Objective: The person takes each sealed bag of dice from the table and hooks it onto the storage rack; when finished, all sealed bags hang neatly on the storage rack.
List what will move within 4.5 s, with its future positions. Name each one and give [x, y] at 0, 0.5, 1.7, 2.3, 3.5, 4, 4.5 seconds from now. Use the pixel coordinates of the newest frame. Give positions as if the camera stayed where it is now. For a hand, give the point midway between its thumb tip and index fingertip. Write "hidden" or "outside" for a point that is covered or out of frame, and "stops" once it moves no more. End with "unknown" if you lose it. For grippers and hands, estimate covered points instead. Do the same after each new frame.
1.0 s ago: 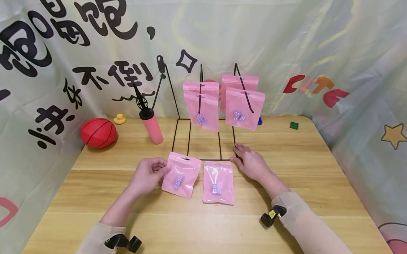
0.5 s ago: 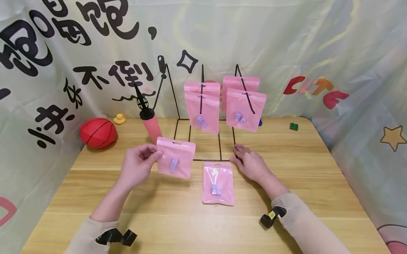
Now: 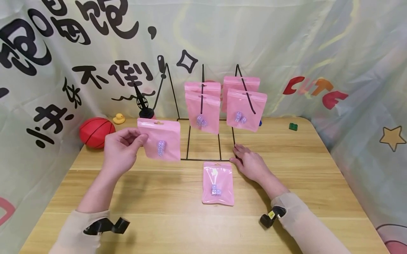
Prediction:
pink sealed bag of dice: [160, 140] [154, 131] [160, 121] [164, 107] [164, 101] stops
left hand: [149, 136] [142, 126] [149, 117] [153, 105] [153, 97] [151, 99] [146, 108]

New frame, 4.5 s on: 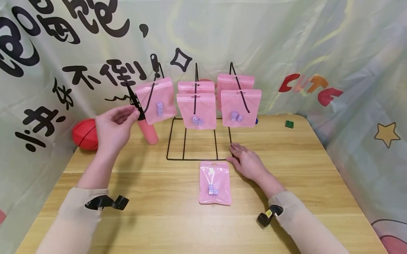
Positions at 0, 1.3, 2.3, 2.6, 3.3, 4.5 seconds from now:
pink sealed bag of dice: [215, 183] [215, 183] [214, 179] [211, 172] [196, 153] [150, 134]
left hand: [139, 109] [198, 175] [206, 177] [202, 170] [186, 154] [138, 138]

